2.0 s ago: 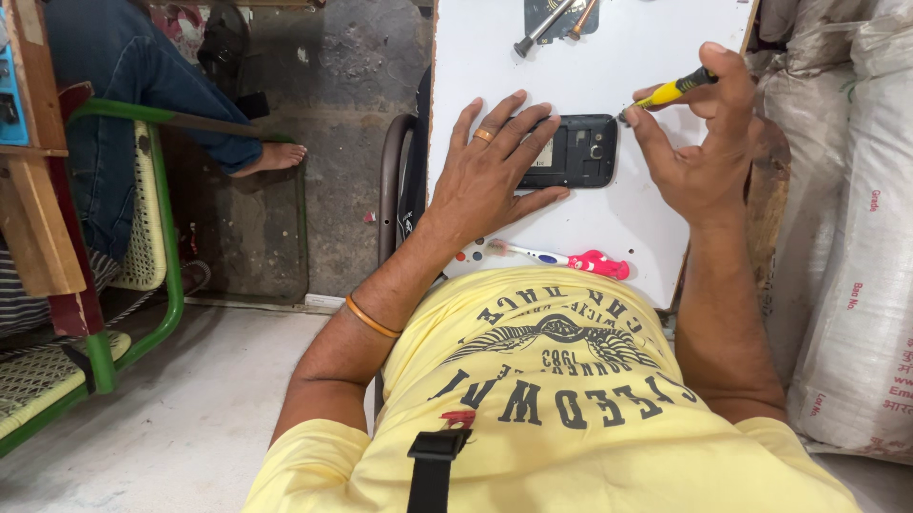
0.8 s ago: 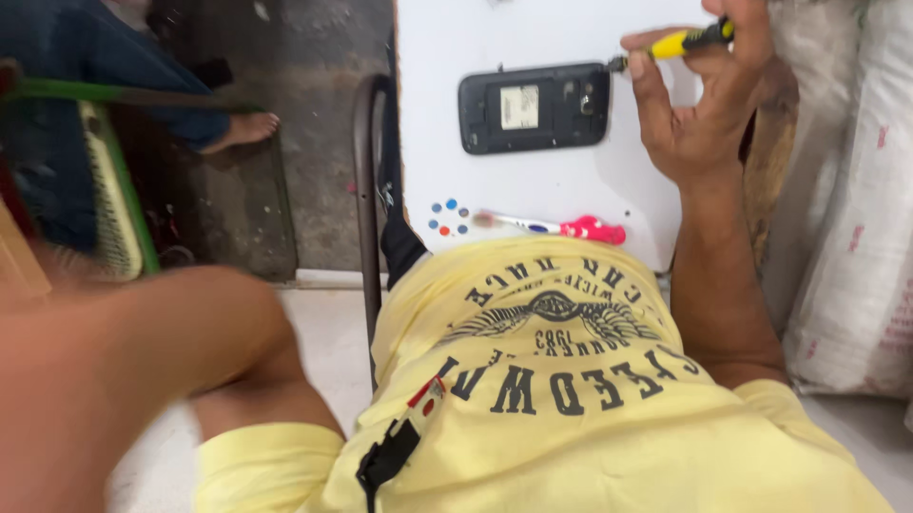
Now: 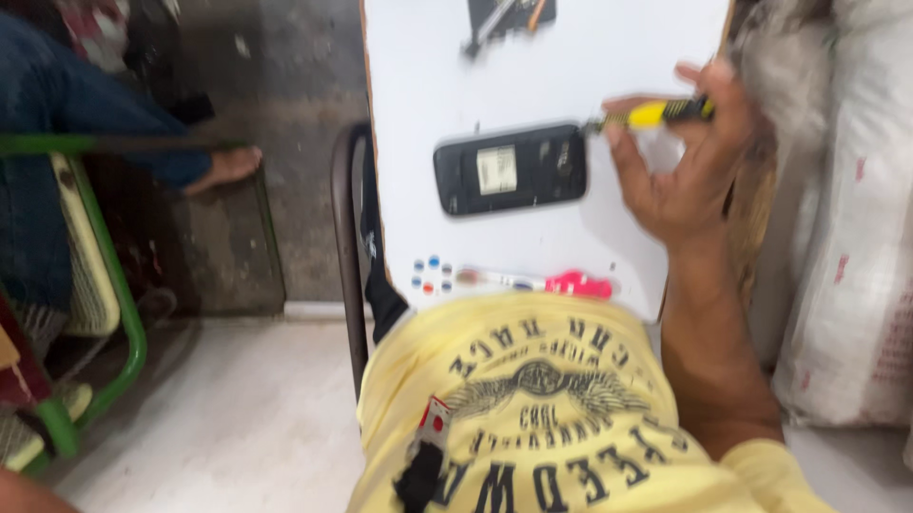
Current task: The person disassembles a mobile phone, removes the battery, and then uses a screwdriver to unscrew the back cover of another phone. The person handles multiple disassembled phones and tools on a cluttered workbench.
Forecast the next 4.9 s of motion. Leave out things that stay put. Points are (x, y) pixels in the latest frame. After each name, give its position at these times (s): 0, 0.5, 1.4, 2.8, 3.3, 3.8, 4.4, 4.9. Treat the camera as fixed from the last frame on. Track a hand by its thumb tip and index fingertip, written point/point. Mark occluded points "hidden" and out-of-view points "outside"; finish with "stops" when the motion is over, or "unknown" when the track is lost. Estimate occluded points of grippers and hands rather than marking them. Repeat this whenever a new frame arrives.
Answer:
yellow and black screwdriver: (649, 114) (608, 89) (601, 83) (601, 70) (617, 57) (622, 61) (617, 66) (613, 67)
black phone with open battery compartment: (511, 171) (511, 171) (498, 153) (505, 149) stops
right hand: (611, 128)/(708, 71) (579, 95)/(660, 37) (567, 96)/(632, 34) (569, 92)/(636, 12) (583, 85)/(666, 6) (587, 90)/(675, 19) (584, 88)/(670, 19) (581, 90)/(662, 23)

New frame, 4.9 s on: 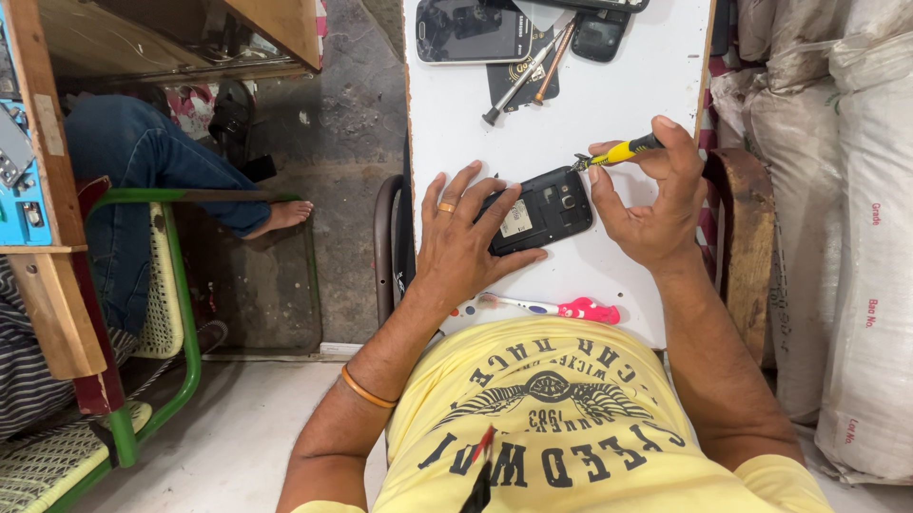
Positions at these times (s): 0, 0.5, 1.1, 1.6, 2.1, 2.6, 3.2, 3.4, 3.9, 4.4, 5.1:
right hand: (597, 168)/(655, 123) (592, 166)/(634, 133) (588, 168)/(626, 141) (591, 173)/(627, 142) (594, 168)/(648, 135) (598, 167)/(652, 131) (599, 164)/(651, 131) (602, 169)/(643, 134) (589, 170)/(630, 145) (595, 168)/(643, 141) (594, 180)/(648, 152)

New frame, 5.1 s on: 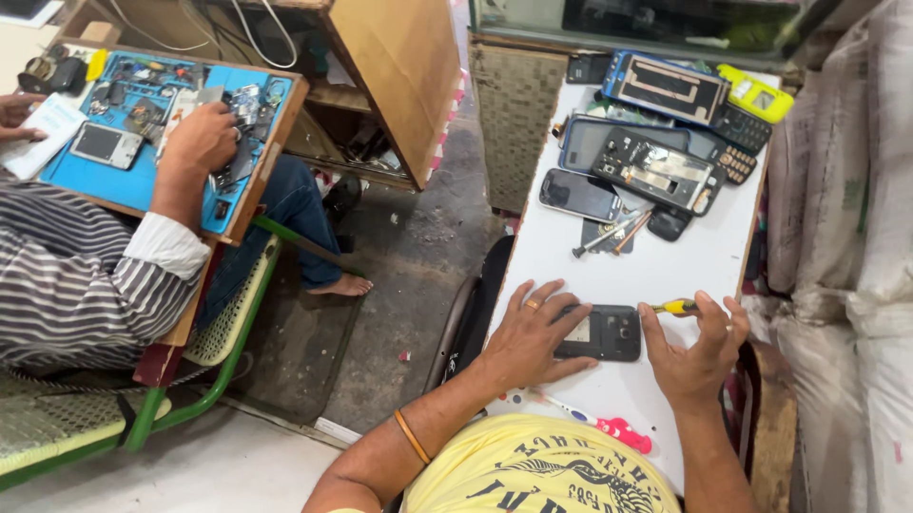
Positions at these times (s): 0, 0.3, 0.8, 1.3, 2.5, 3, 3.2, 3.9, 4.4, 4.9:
yellow and black screwdriver: (676, 306) (674, 307) (673, 300) (678, 300) (665, 290) (659, 291) (664, 289) (676, 285) stops
left hand: (593, 367)/(587, 307) (591, 367)/(585, 307) (589, 368)/(583, 306) (588, 368)/(581, 306) (587, 354)/(581, 302) stops
right hand: (646, 309)/(697, 296) (648, 309)/(696, 291) (644, 303)/(703, 284) (659, 302)/(702, 291) (650, 295)/(695, 280) (647, 293)/(684, 282) (649, 290)/(690, 281) (661, 290)/(712, 279) (667, 288)/(721, 285) (666, 288)/(718, 286)

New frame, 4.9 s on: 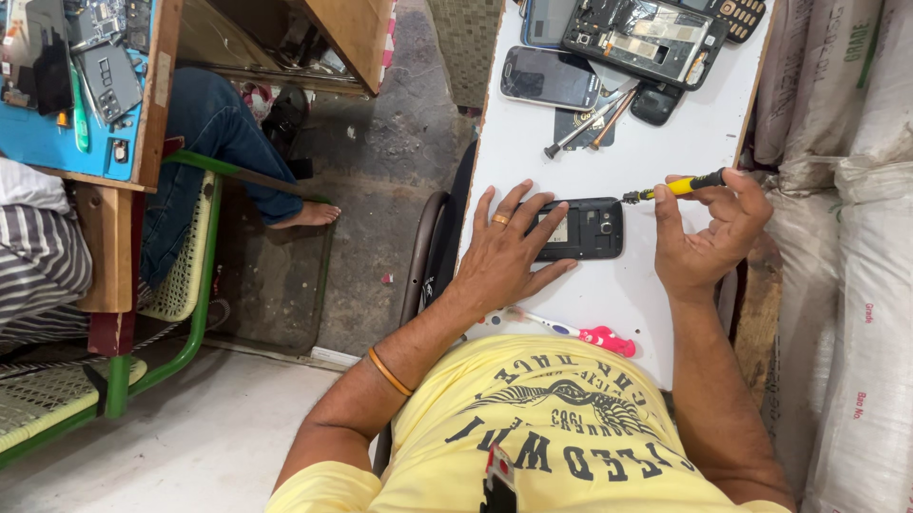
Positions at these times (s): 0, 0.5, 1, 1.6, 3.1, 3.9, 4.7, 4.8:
yellow and black screwdriver: (679, 187) (677, 186) (659, 189) (659, 189) (655, 198) (670, 179) (680, 178) (677, 178)
right hand: (660, 189)/(721, 181) (660, 190)/(719, 181) (639, 190)/(693, 173) (644, 190)/(692, 175) (634, 199)/(682, 190) (658, 186)/(707, 167) (665, 184)/(719, 170) (663, 184)/(716, 171)

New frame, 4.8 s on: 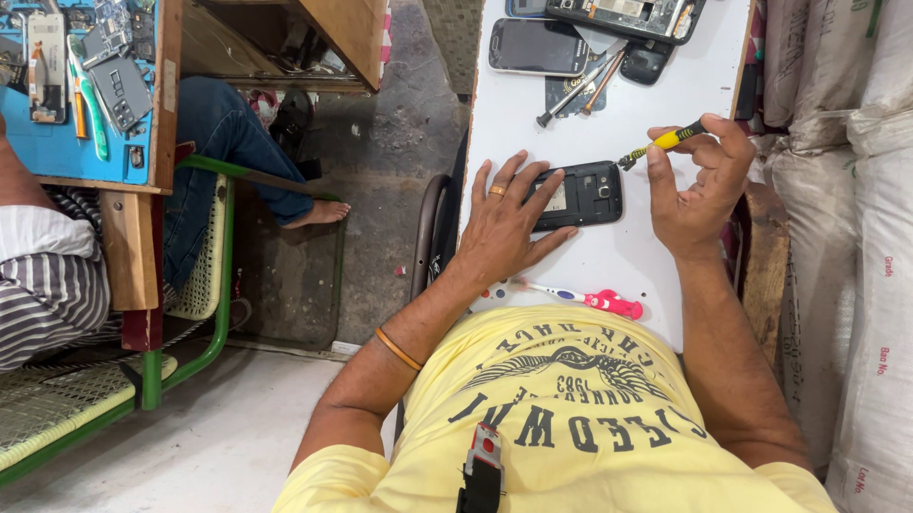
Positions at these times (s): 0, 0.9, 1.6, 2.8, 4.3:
yellow and black screwdriver: (665, 141) (662, 145) (648, 159) (646, 162) (655, 143)
right hand: (652, 149)/(702, 129) (645, 152)/(697, 127) (631, 160)/(688, 147) (630, 166)/(683, 151) (641, 153)/(691, 125)

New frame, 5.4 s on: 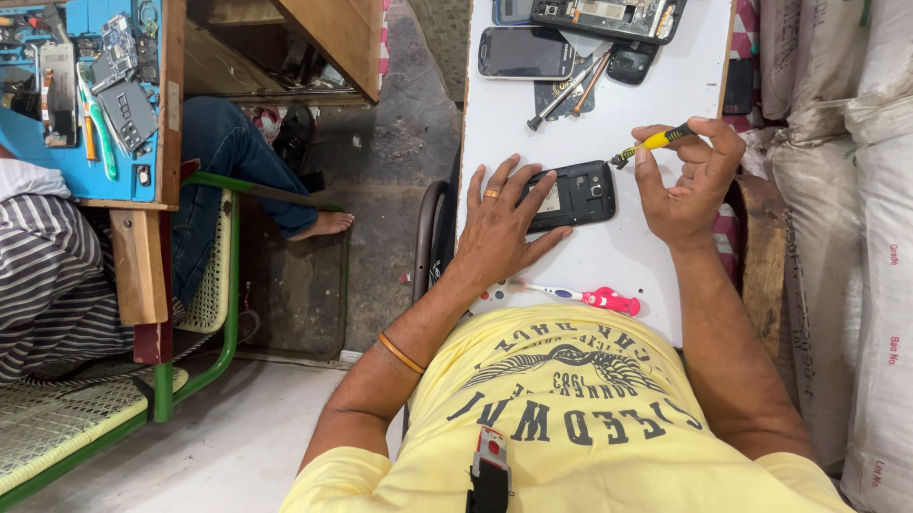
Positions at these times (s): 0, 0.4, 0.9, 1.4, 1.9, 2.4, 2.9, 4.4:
yellow and black screwdriver: (655, 141) (652, 141) (648, 147) (636, 155) (643, 144) (635, 148) (645, 144) (633, 147)
left hand: (567, 236)/(554, 180) (567, 236)/(552, 179) (563, 239)/(547, 180) (561, 241)/(545, 181) (559, 235)/(544, 178) (560, 233)/(544, 175) (561, 232)/(546, 175) (539, 230)/(512, 169)
right hand: (640, 152)/(688, 126) (638, 152)/(685, 128) (632, 158)/(680, 139) (619, 160)/(670, 139) (627, 154)/(681, 132) (621, 157)/(665, 137) (630, 153)/(677, 132) (617, 152)/(666, 132)

